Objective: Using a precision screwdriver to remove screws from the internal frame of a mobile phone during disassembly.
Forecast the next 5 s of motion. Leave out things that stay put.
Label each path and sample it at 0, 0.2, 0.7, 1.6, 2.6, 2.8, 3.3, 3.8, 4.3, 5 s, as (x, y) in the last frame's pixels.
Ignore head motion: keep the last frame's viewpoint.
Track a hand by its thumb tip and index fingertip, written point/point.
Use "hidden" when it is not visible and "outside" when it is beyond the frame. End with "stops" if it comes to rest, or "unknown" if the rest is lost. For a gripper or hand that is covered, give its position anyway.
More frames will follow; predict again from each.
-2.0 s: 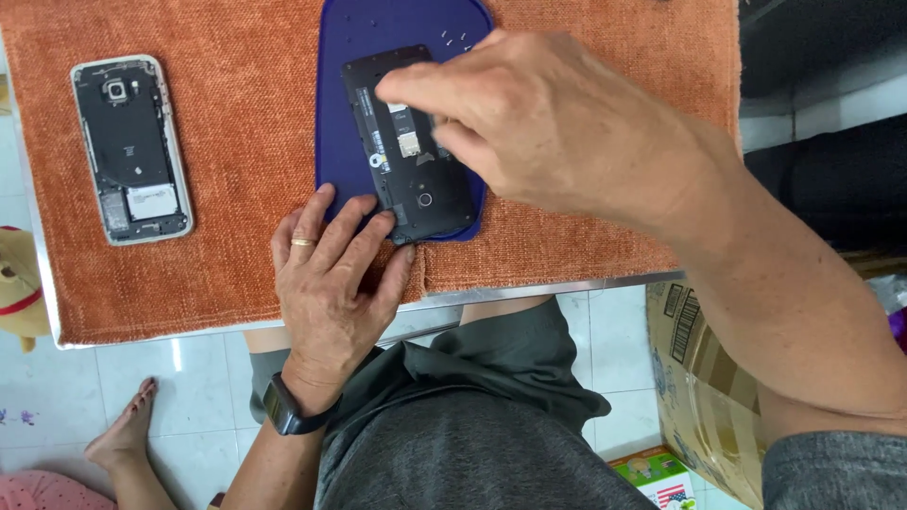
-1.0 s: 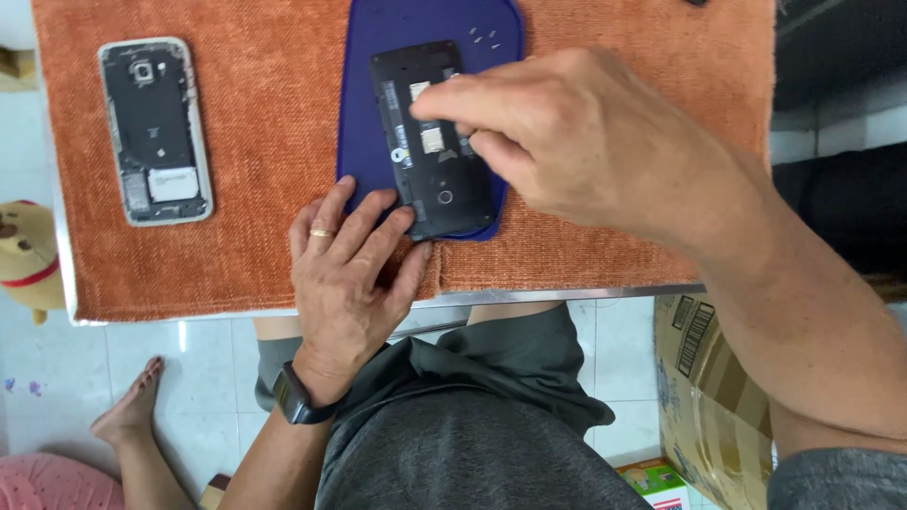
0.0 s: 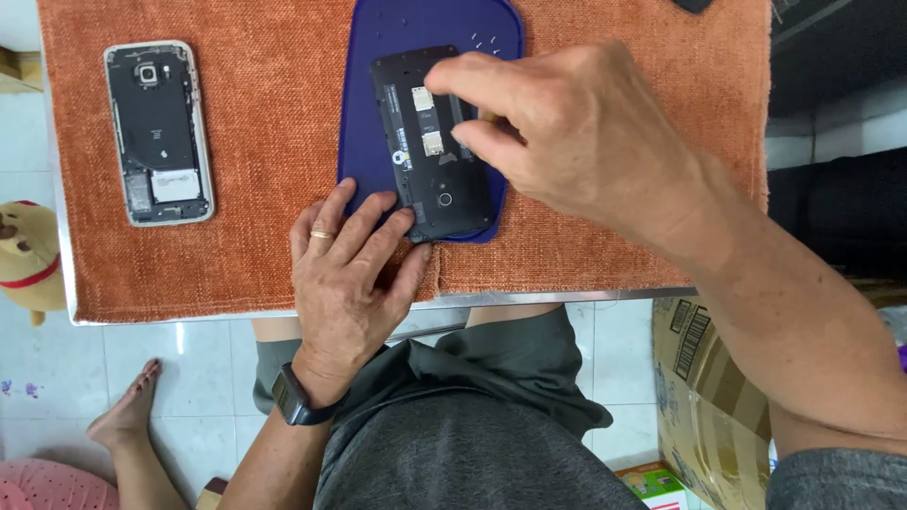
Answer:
gold precision screwdriver: (488, 115) (489, 117) (518, 168) (429, 218) (561, 4) outside outside (561, 4) (562, 3) outside
tiny silver screw: hidden hidden hidden hidden hidden outside (485, 17) (477, 35) (476, 35) (472, 29)
right hand: (466, 104)/(439, 81) (468, 104)/(440, 83) (469, 150)/(474, 103) (401, 204)/(375, 184) outside outside outside outside outside outside

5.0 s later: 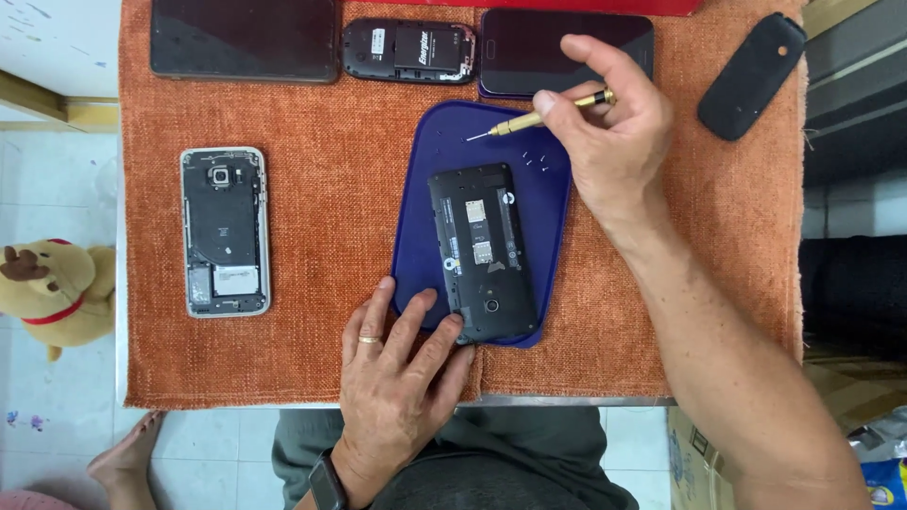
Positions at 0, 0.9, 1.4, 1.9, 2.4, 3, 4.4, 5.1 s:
gold precision screwdriver: (541, 116) (577, 142) (553, 193) (564, 183) (553, 150) (533, 149) (524, 158) (504, 76)
right hand: (538, 95)/(564, 43) (583, 100)/(582, 84) (554, 153)/(559, 129) (567, 142)/(572, 118) (556, 116)/(572, 88) (533, 119)/(547, 91) (523, 131)/(534, 103) (431, 123)/(457, 114)

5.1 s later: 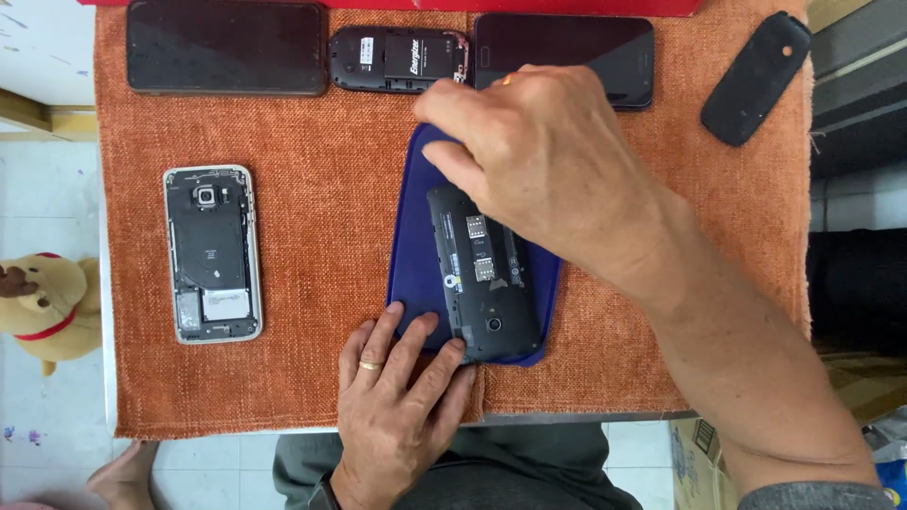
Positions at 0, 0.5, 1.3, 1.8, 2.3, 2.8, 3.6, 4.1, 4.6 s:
gold precision screwdriver: (499, 88) (486, 113) (501, 89) (497, 91) (493, 92) (468, 90) hidden hidden (475, 144)
left hand: (473, 365)/(459, 344) (473, 365)/(459, 345) (471, 363)/(459, 343) (472, 363)/(459, 343) (478, 372)/(460, 341) (518, 356)/(478, 271) (520, 338)/(478, 271) stops
right hand: (423, 138)/(450, 130) (441, 114)/(446, 76) (421, 145)/(431, 122) (443, 156)/(395, 129) (452, 122)/(413, 141) (437, 135)/(459, 130) (450, 137)/(473, 159) (440, 161)/(415, 142) (441, 145)/(422, 81)

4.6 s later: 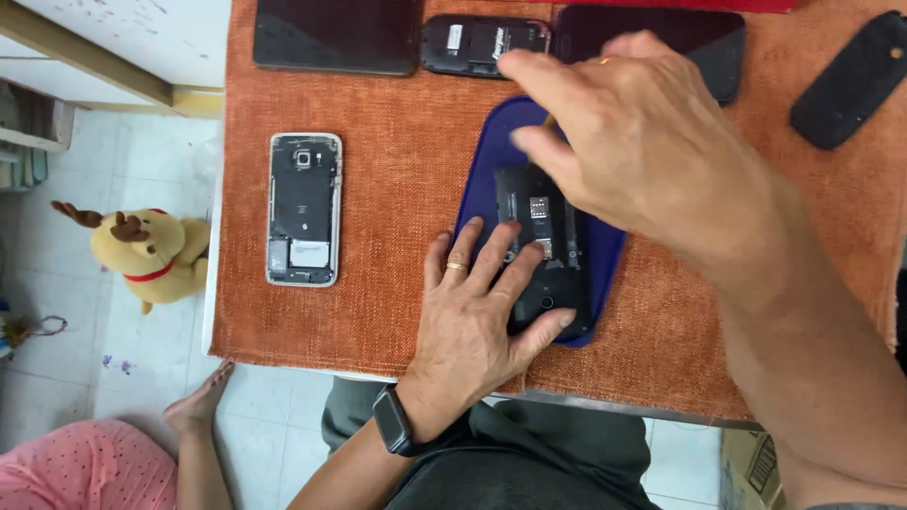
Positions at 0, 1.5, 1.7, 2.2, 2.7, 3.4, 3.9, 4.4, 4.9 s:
gold precision screwdriver: (556, 123) hidden (567, 93) hidden hidden hidden hidden hidden hidden
right hand: (523, 123)/(514, 61) (511, 133)/(488, 133) (540, 130)/(477, 115) (529, 118)/(502, 106) (504, 128)/(516, 112) (521, 125)/(500, 102) (505, 117)/(508, 96) (515, 128)/(479, 115) (519, 120)/(499, 104)

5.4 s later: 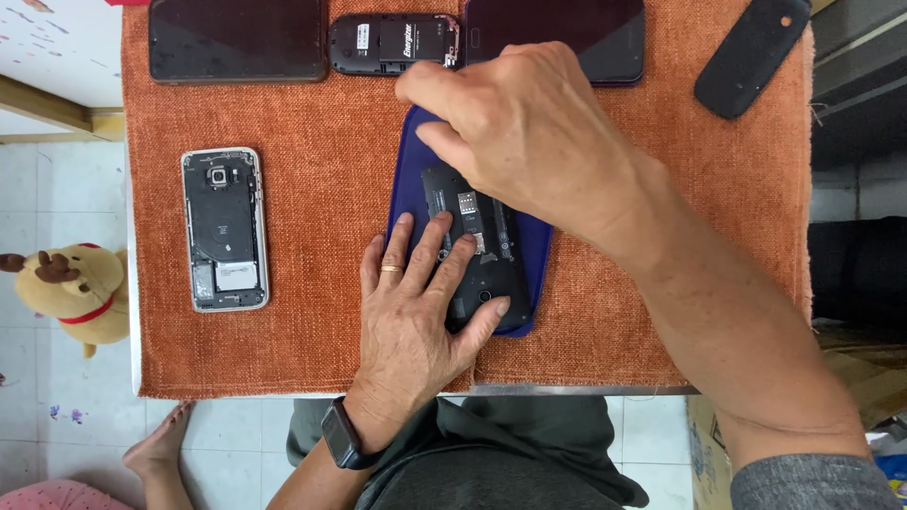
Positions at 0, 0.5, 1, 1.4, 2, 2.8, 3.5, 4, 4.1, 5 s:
right hand: (422, 124)/(423, 95) (429, 118)/(407, 121) (431, 118)/(389, 121) (430, 139)/(371, 126) (437, 127)/(380, 121) (415, 133)/(402, 108) (417, 113)/(416, 95) (433, 122)/(378, 81) (411, 125)/(391, 85) (416, 120)/(394, 84)

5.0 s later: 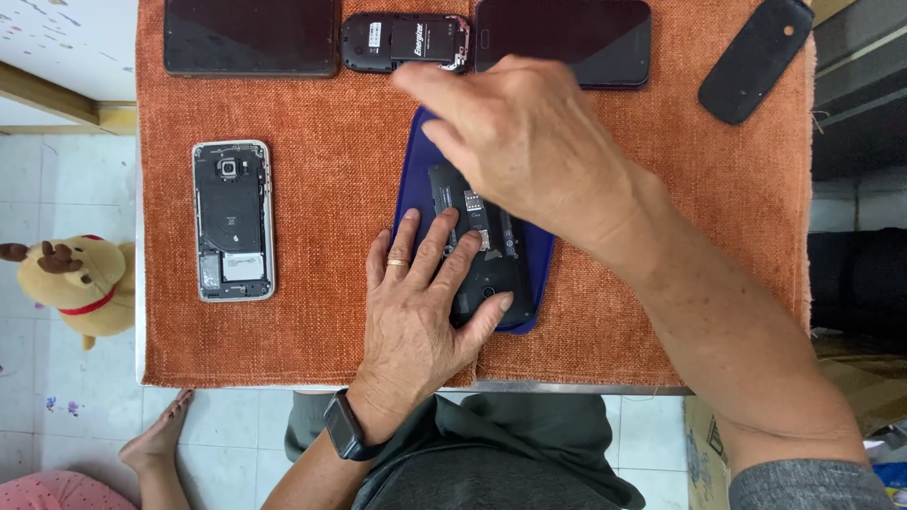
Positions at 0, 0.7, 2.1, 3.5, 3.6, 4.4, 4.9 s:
right hand: (428, 114)/(408, 77) (426, 120)/(411, 78) (437, 126)/(382, 102) (436, 108)/(418, 86) (447, 128)/(387, 102) (427, 114)/(416, 88) (452, 130)/(385, 108)

